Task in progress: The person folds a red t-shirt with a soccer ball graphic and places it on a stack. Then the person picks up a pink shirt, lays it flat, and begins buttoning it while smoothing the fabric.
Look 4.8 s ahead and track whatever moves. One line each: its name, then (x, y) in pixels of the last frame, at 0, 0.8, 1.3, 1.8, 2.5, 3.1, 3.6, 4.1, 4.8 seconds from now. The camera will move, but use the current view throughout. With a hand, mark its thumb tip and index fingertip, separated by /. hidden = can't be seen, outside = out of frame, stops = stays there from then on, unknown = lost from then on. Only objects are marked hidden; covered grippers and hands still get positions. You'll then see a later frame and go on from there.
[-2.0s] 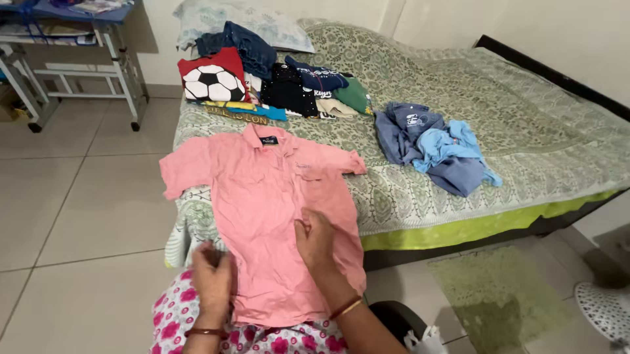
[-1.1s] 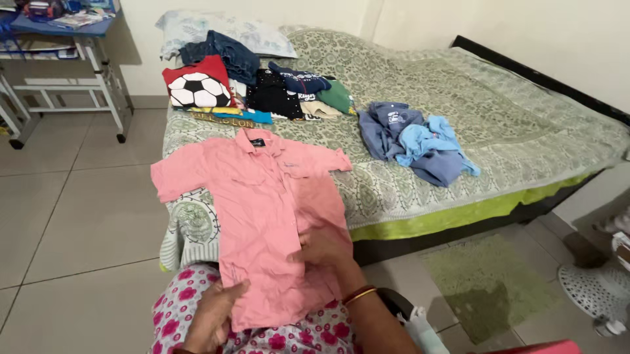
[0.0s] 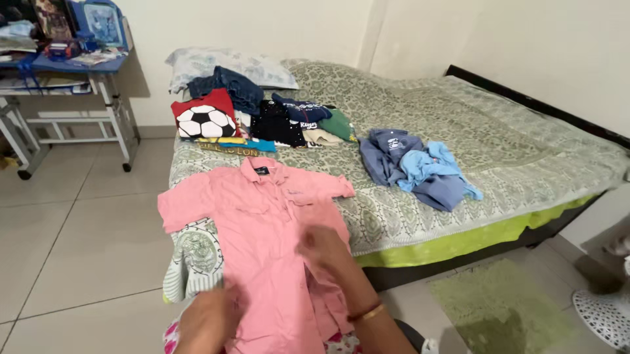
pink button-up shirt: (273, 254) (275, 231) (273, 223) (275, 223) (272, 226) (271, 225) (273, 223) (275, 228) (273, 240)
left hand: (233, 305)/(227, 307) (271, 203)/(265, 182) (268, 206)/(265, 200) (260, 189)/(263, 178) (262, 189)/(263, 182) (263, 193)/(268, 186) (272, 196)/(271, 196) (291, 205)/(290, 205) (293, 240)/(291, 247)
right hand: (302, 249)/(305, 239) (295, 209)/(293, 199) (272, 188)/(280, 182) (286, 191)/(285, 186) (278, 194)/(279, 189) (285, 192)/(280, 187) (290, 195)/(287, 189) (299, 201)/(299, 194) (301, 202)/(296, 197)

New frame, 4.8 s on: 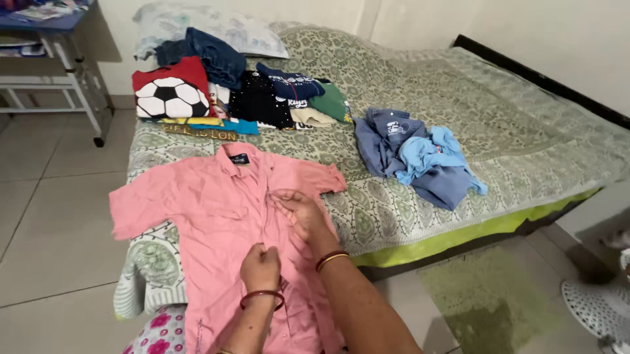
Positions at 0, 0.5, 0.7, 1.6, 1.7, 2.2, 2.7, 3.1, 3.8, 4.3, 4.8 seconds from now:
pink button-up shirt: (251, 246) (246, 247) (247, 245) (240, 237) (243, 241) (246, 249) (249, 255) (259, 256) (256, 258) (255, 267) (250, 260)
left hand: (275, 246)/(272, 254) (286, 266)/(274, 278) (288, 271)/(271, 280) (299, 293)/(294, 290) (298, 294)/(296, 286) (310, 316)/(309, 305) (310, 327)/(314, 323) (296, 348)/(296, 347) (215, 318)/(208, 325) (160, 294)/(172, 301) (171, 325)/(153, 347)
right hand: (285, 200)/(280, 194) (259, 203)/(263, 196) (254, 194)/(266, 190) (247, 182)/(260, 170) (257, 192)/(266, 179) (286, 212)/(284, 204) (304, 231)/(299, 225) (345, 261)/(352, 259) (355, 253)/(364, 260) (339, 321)/(343, 310) (364, 318)/(365, 315)

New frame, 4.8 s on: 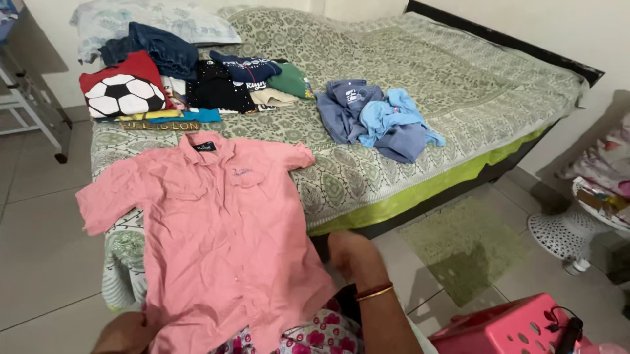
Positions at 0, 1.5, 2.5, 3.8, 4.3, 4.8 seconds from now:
pink button-up shirt: (226, 236) (226, 221) (220, 219) (219, 222) (220, 218) (219, 214)
left hand: (160, 306)/(147, 329) (245, 195)/(243, 191) (262, 181)/(261, 182) (260, 191)/(258, 186) stops
right hand: (338, 269)/(340, 267) (287, 176)/(285, 173) (286, 172)/(287, 176) (298, 183)/(307, 186) (305, 146)/(304, 151) (314, 135)/(308, 144)

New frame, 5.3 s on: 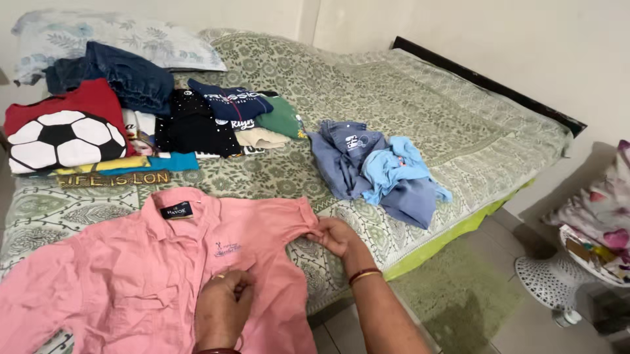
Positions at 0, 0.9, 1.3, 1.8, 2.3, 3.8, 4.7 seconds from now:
pink button-up shirt: (182, 313) (182, 314) (183, 316) (183, 318) (189, 310) (200, 313) (195, 336)
left hand: (251, 284)/(248, 278) (250, 283)/(250, 278) (251, 283)/(250, 280) (250, 283)/(250, 280) (250, 283)/(251, 279) (35, 306)/outside (157, 302)/(158, 289)
right hand: (315, 225)/(309, 219) (315, 214)/(311, 227) (309, 223)/(315, 225) (306, 217)/(310, 226) (309, 200)/(306, 216) (280, 215)/(291, 191) (240, 264)/(241, 239)

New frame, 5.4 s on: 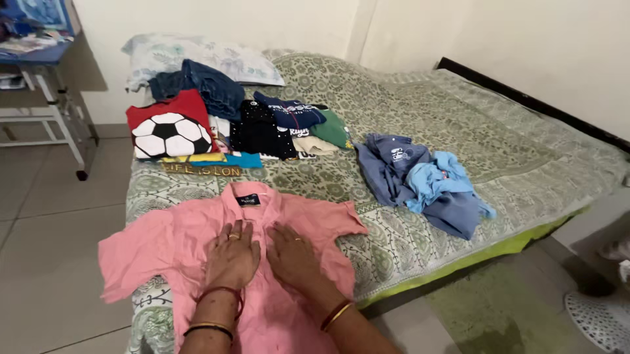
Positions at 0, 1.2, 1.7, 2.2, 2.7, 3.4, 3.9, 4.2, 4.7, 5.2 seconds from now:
pink button-up shirt: (256, 290) (258, 291) (258, 293) (259, 292) (262, 291) (259, 280) (256, 269) (253, 268) (253, 276) (255, 266)
left hand: (256, 243)/(248, 223) (253, 247)/(251, 235) (252, 242)/(250, 227) (251, 239)/(250, 225) (250, 239)/(245, 220) (251, 234)/(229, 204) (236, 188)/(224, 188) (233, 194)/(220, 193) (235, 202)/(221, 189) (239, 201)/(231, 195)
right hand: (270, 249)/(269, 229) (272, 226)/(268, 221) (270, 223)/(271, 223) (272, 237)/(266, 234) (280, 221)/(289, 214) (266, 195)/(283, 191) (268, 199)/(274, 203) (264, 203)/(264, 194) (267, 200)/(272, 190) (272, 203)/(281, 194)

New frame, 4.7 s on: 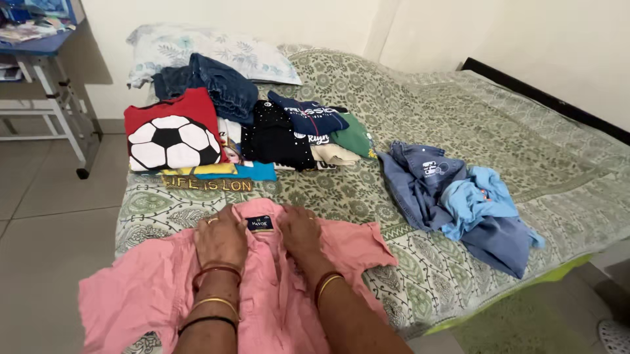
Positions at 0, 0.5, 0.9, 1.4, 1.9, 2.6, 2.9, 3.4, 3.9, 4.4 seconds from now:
left hand: (243, 224)/(227, 208) (248, 225)/(239, 217) (248, 219)/(244, 213) (241, 207)/(236, 209) (251, 236)/(243, 219) (245, 224)/(239, 222) (258, 241)/(254, 243) (268, 246)/(257, 249) (266, 245)/(265, 232) (268, 244)/(269, 239)
right hand: (280, 219)/(286, 206) (287, 225)/(297, 214) (294, 214)/(295, 210) (295, 206)/(294, 209) (297, 212)/(299, 203) (306, 213)/(311, 226) (286, 233)/(294, 239) (284, 237)/(284, 239) (285, 237)/(281, 245) (280, 256)/(284, 254)

